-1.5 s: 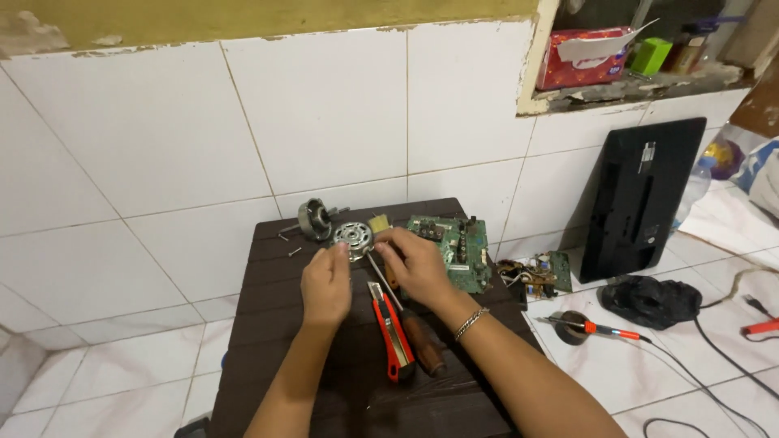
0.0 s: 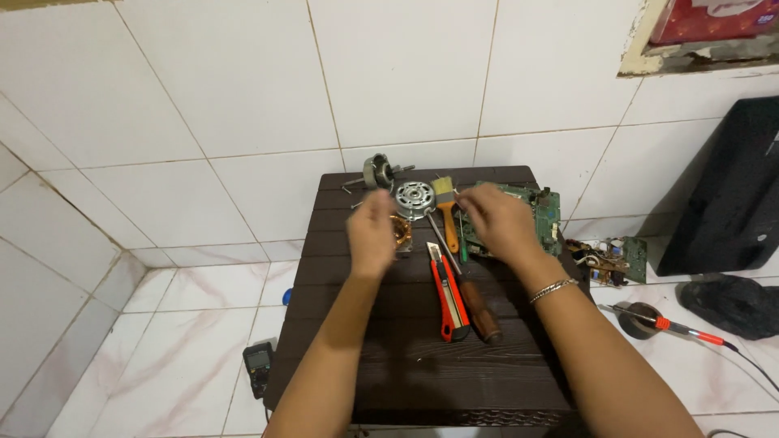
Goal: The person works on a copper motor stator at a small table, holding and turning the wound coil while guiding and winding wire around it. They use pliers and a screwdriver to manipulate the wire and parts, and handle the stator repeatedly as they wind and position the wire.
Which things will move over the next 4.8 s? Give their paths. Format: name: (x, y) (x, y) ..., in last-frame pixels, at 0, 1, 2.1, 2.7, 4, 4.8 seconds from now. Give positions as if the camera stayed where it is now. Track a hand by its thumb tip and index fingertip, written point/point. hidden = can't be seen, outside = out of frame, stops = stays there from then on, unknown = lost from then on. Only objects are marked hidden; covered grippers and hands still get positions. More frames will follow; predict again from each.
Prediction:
thin copper wire: (424, 202) (419, 200) (421, 211) (411, 223) (425, 222) (412, 225)
left hand: (384, 195)/(393, 210) (373, 192)/(382, 221) (398, 205)/(404, 210) (378, 197)/(392, 211) (417, 230)/(411, 231) (378, 200)/(391, 215)
right hand: (465, 205)/(459, 201) (452, 223)/(453, 220) (443, 223)/(445, 219) (426, 237)/(429, 237) (434, 232)/(437, 231) (431, 241)/(435, 242)

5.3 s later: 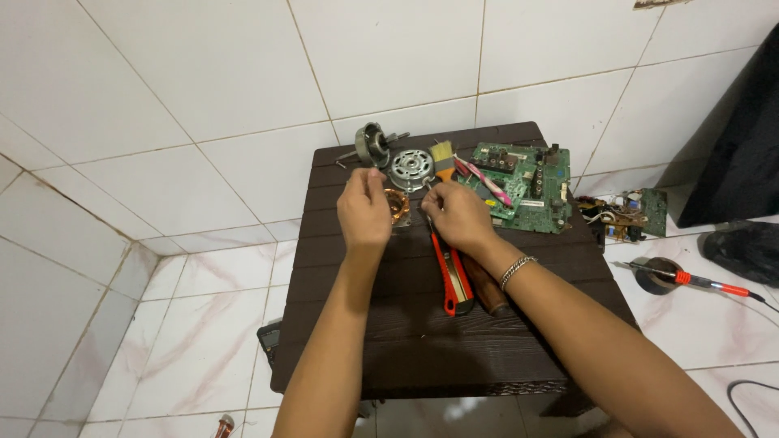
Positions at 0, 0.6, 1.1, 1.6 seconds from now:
left hand: (375, 173)/(383, 183) (389, 194)/(391, 199) (390, 202)/(391, 212) (396, 190)/(393, 198)
right hand: (427, 207)/(430, 210) (419, 204)/(430, 210) (419, 209)/(424, 210) (425, 198)/(412, 196)

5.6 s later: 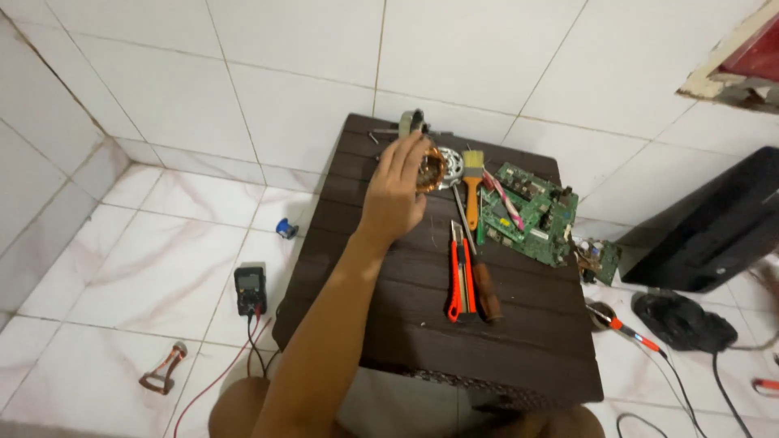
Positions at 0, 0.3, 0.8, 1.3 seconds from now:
left hand: (416, 189)/(428, 142) (418, 189)/(437, 142) (410, 191)/(431, 142) (413, 184)/(412, 134)
right hand: (713, 243)/(698, 257) (458, 186)/(461, 152) (623, 141)/(617, 121) (765, 193)/(763, 172)

